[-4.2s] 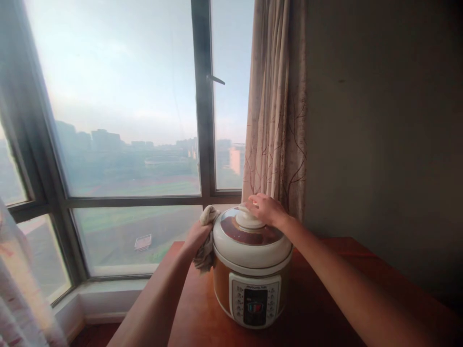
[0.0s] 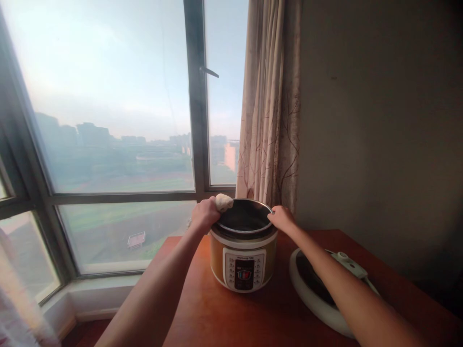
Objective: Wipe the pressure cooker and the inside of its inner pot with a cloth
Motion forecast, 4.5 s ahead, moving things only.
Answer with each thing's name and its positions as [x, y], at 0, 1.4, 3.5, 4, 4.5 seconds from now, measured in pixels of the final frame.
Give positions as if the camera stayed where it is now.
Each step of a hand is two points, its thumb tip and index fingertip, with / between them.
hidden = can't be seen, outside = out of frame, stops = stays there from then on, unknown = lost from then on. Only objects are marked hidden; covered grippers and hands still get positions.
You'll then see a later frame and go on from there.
cream patterned cloth: [219, 205] [211, 172] hidden [216, 277] hidden
gold and white pressure cooker body: [243, 255] [243, 225] stops
dark metal inner pot: [244, 218] [242, 187] [251, 313] stops
left hand: [216, 212]/[216, 206] [215, 175]/[210, 167] unknown
right hand: [270, 215]/[270, 217] [269, 179]/[267, 181] [255, 261]/[250, 253] [265, 262]/[262, 253] [276, 260]/[272, 234]

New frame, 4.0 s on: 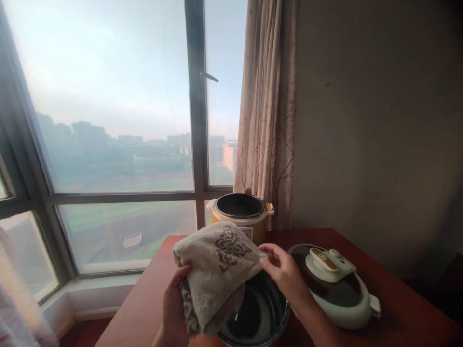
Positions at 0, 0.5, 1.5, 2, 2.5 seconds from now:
cream patterned cloth: [216, 272] hidden hidden [258, 326] [267, 323]
dark metal inner pot: [250, 303] [250, 303] [246, 295] stops
right hand: [261, 258]/[258, 250] [271, 256]/[268, 232] unknown

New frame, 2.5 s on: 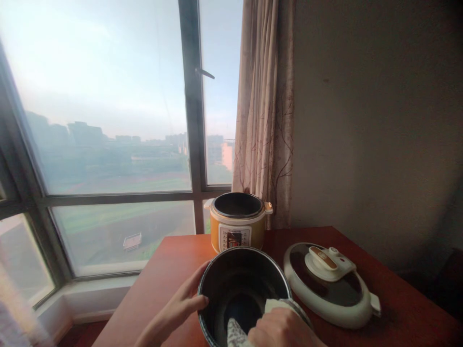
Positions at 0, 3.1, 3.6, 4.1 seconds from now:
left hand: [210, 296]/[217, 264] [210, 299]/[224, 263] [216, 325]/[227, 313] [213, 315]/[217, 330]

